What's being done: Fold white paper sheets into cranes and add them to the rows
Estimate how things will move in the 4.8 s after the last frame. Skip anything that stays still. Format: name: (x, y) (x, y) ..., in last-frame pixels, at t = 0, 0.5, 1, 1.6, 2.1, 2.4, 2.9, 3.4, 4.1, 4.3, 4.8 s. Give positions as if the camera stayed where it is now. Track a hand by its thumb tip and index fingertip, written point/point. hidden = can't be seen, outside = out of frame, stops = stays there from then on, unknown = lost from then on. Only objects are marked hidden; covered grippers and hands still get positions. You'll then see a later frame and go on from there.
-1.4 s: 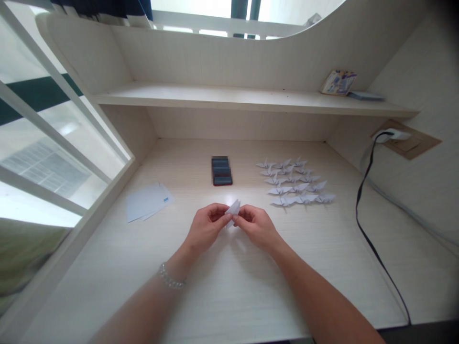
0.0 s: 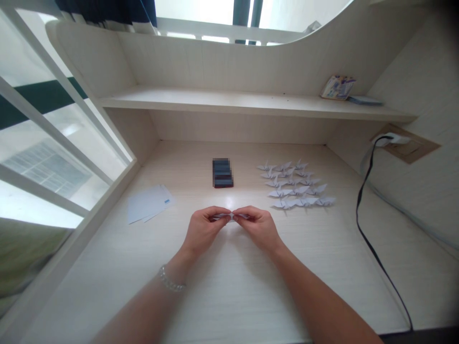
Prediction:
small folded white paper: (232, 216) (232, 218) (233, 220) stops
left hand: (232, 217)/(232, 213) (233, 219)/(233, 217) (234, 221)/(232, 217) (232, 221)/(232, 219) (232, 221)/(232, 219) (233, 222)/(233, 220) (233, 225)/(234, 222) (228, 225)/(234, 222) (231, 220)/(232, 215) stops

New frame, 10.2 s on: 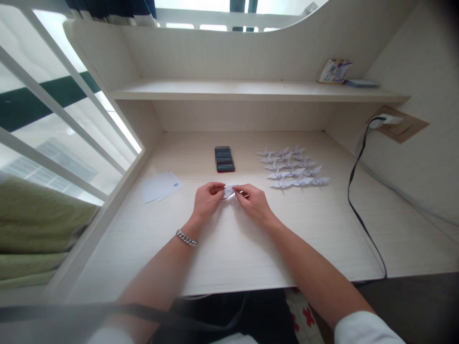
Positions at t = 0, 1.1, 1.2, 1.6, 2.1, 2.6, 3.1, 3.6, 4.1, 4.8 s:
small folded white paper: (229, 192) (234, 199) (235, 199) (233, 199) (234, 197) (234, 197) (234, 194) (234, 196) (233, 197) (234, 201)
left hand: (226, 193)/(225, 187) (234, 198)/(233, 195) (234, 198)/(233, 195) (232, 198)/(233, 196) (231, 196)/(231, 192) (233, 196)/(231, 192) (231, 193)/(228, 189) (234, 196)/(231, 192) (232, 197)/(231, 191) (233, 198)/(232, 196)
right hand: (239, 194)/(233, 190) (235, 197)/(233, 196) (236, 197)/(233, 196) (237, 197)/(234, 194) (237, 195)/(234, 193) (236, 195)/(232, 195) (239, 192)/(236, 190) (236, 196)/(234, 197) (238, 195)/(236, 197) (240, 200)/(235, 202)

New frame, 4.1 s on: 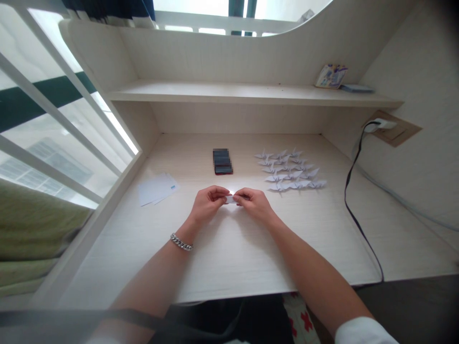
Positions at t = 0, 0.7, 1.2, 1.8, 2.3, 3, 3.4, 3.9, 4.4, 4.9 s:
small folded white paper: (231, 200) (232, 204) (234, 202) (233, 206) (232, 203) (230, 195) (228, 191) stops
left hand: (230, 200)/(229, 193) (231, 201)/(230, 198) (230, 199)/(228, 196) (228, 204)/(231, 199) (228, 202)/(231, 195) (224, 191)/(223, 185) (231, 195)/(231, 198) stops

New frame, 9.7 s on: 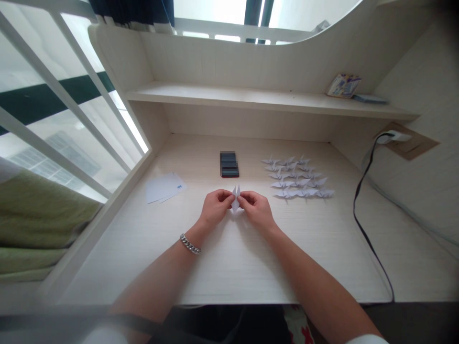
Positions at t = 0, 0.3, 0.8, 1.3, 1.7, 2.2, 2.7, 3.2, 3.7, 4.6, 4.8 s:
left hand: (237, 197)/(236, 198) (239, 197)/(237, 199) (241, 200)/(239, 202) (242, 201)/(241, 204) (242, 202)/(241, 205) (242, 203)/(240, 206) (244, 204)/(241, 206) (244, 203)/(241, 208) (245, 203)/(243, 207) (238, 196)/(237, 200) (236, 195)/(235, 199)
right hand: (239, 198)/(237, 197) (239, 198)/(237, 198) (242, 196)/(240, 196) (244, 194)/(241, 194) (243, 197)/(244, 193) (242, 198)/(246, 193) (244, 197)/(247, 193) (244, 196)/(248, 193) (246, 194)/(249, 192) (237, 199)/(236, 204) (236, 200)/(235, 207)

